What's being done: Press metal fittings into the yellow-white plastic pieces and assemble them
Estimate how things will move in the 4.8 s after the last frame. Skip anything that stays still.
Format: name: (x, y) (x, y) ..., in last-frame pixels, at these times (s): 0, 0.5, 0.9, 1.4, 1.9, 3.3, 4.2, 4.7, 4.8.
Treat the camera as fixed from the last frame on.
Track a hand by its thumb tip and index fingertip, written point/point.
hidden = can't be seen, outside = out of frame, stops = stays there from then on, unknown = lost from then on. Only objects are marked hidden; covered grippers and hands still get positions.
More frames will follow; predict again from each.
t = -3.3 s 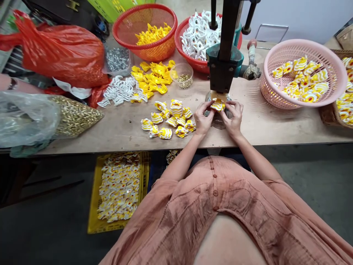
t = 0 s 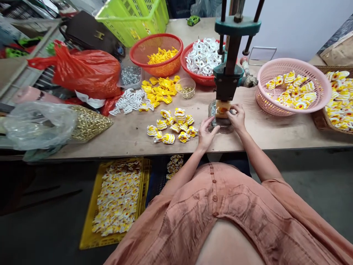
yellow-white plastic piece: (222, 111) (222, 113) (216, 126) (211, 135) (210, 135) (202, 134) (204, 142) stops
left hand: (221, 126)/(215, 117) (214, 121)/(217, 121) (217, 128)/(217, 121) (213, 138)/(214, 129) (212, 140)/(211, 129) (204, 145)/(199, 131) (204, 147)/(199, 135) (179, 133)/(182, 131) (176, 131)/(178, 129)
right hand: (226, 110)/(227, 110) (219, 114)/(222, 112) (217, 130)/(221, 123) (217, 132)/(217, 131) (215, 133)/(215, 133) (209, 136)/(207, 131) (207, 136)/(208, 138) (204, 136)/(203, 135) (202, 134)/(200, 132)

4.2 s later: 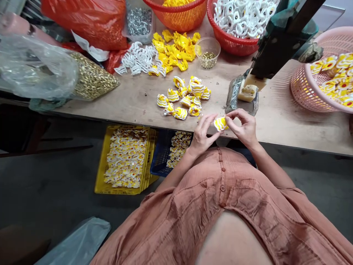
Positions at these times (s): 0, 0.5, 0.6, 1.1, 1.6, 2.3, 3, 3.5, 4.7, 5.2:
yellow-white plastic piece: (195, 110) (194, 109) (194, 107) (204, 108) (213, 104) (215, 108) (217, 111) stops
yellow-white plastic piece: (180, 113) (180, 113) (180, 113) (180, 113) (180, 113) (189, 107) (194, 118) (190, 122) hidden hidden
yellow-white plastic piece: (169, 110) (169, 110) (169, 110) (169, 110) (169, 110) (169, 110) (169, 110) (172, 108) (182, 125) (174, 123)
left hand: (219, 130)/(216, 115) (193, 108)/(195, 107) (191, 105)/(192, 103) (198, 103)/(203, 102) (193, 112)/(190, 103) (193, 116)/(182, 103) (204, 124)/(185, 102) (177, 113)/(171, 103) (189, 126)/(188, 124) (165, 114)/(162, 103)
right hand: (227, 118)/(227, 121) (221, 117)/(219, 116) (221, 114)/(218, 111) (210, 114)/(210, 110) (219, 105)/(220, 106) (201, 115)/(197, 109) (199, 110)/(202, 111) (189, 119)/(188, 120) (180, 122)/(181, 120) (173, 119)/(175, 120)

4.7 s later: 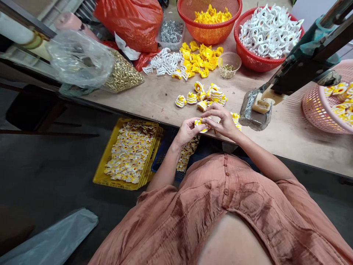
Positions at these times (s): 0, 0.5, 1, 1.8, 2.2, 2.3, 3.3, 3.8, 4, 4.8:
yellow-white plastic piece: (201, 125) (191, 123) (196, 120) stops
yellow-white plastic piece: (181, 101) (180, 102) (186, 106) (182, 112) (181, 112) (180, 112) (169, 110) stops
yellow-white plastic piece: hidden hidden hidden (201, 107) (196, 101) (195, 104) hidden hidden hidden hidden
yellow-white plastic piece: (191, 98) (191, 98) (191, 98) (191, 98) (191, 98) (191, 98) (191, 98) (199, 100) (199, 104) hidden
left hand: (207, 128)/(205, 125) (185, 113)/(182, 103) (192, 112)/(185, 99) (188, 114)/(181, 106) (195, 106)/(193, 96) (198, 108)/(197, 98) (190, 102)/(186, 93) (203, 106)/(201, 98) (204, 110)/(204, 102) (195, 99)/(194, 86)
right hand: (201, 122)/(200, 120) (192, 119)/(192, 120) (188, 106)/(189, 104) (201, 109)/(203, 104) (192, 111)/(195, 98) (194, 107)/(196, 98) (206, 107)/(206, 104) (202, 103)/(199, 100) (199, 105)/(198, 104) (202, 93)/(200, 94)

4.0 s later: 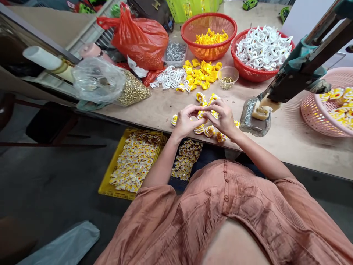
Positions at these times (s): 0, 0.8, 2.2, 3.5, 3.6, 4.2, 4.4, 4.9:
yellow-white plastic piece: (201, 114) hidden (182, 111) stops
yellow-white plastic piece: (201, 98) (200, 99) (200, 97) (201, 102) (194, 102) (191, 107) stops
yellow-white plastic piece: hidden hidden hidden (214, 109) (214, 109) (213, 113) (216, 120) (217, 123)
left hand: (206, 119)/(205, 112) (197, 109)/(196, 97) (201, 98)/(199, 92) (204, 109)/(202, 96) (198, 110)/(197, 98) (220, 118)/(219, 114) (223, 125)/(222, 115) (223, 129)/(223, 119)
right hand: (201, 114)/(200, 114) (203, 104)/(202, 104) (204, 114)/(203, 114) (209, 103)/(214, 106) (214, 114)/(217, 114) (215, 117)/(217, 112) (219, 113)/(219, 111) (222, 115)/(222, 116)

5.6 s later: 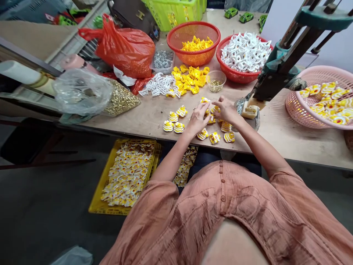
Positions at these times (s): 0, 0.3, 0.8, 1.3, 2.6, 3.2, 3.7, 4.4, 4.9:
yellow-white plastic piece: hidden hidden hidden (218, 108) (212, 108) (209, 112) (201, 119) hidden hidden
yellow-white plastic piece: (205, 101) (205, 101) (205, 101) (205, 101) (205, 101) (205, 101) (202, 95) (205, 126) hidden
left hand: (209, 116)/(212, 103) (211, 116)/(212, 102) (210, 116)/(209, 105) (205, 114)/(204, 107) (210, 109)/(209, 104) (207, 111)/(206, 108) (199, 104)/(195, 97) (209, 129)/(205, 120) (215, 144)/(209, 127)
right hand: (216, 110)/(212, 107) (214, 112)/(210, 106) (209, 105)/(213, 109) (219, 104)/(218, 106) (212, 104)/(213, 105) (209, 104)/(208, 107) (204, 97)/(200, 93) (215, 119)/(215, 118) (221, 141)/(222, 116)

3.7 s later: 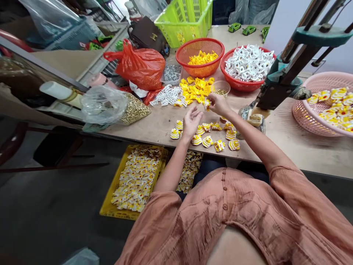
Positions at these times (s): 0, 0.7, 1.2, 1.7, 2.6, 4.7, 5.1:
yellow-white plastic piece: (234, 145) (234, 145) (230, 142) (228, 135) hidden hidden hidden
yellow-white plastic piece: (219, 146) (219, 146) (222, 144) (223, 137) hidden hidden hidden
yellow-white plastic piece: (207, 104) (210, 134) hidden hidden hidden hidden hidden
left hand: (204, 113)/(201, 107) (214, 137)/(210, 128) (220, 152)/(214, 134) (224, 147)/(223, 125) (179, 175)/(171, 167) (182, 189)/(177, 188) (189, 146)/(178, 119)
right hand: (209, 106)/(206, 103) (219, 129)/(219, 127) (226, 149)/(228, 124) (227, 144)/(224, 123) (186, 183)/(176, 176) (183, 184)/(180, 183) (197, 141)/(192, 115)

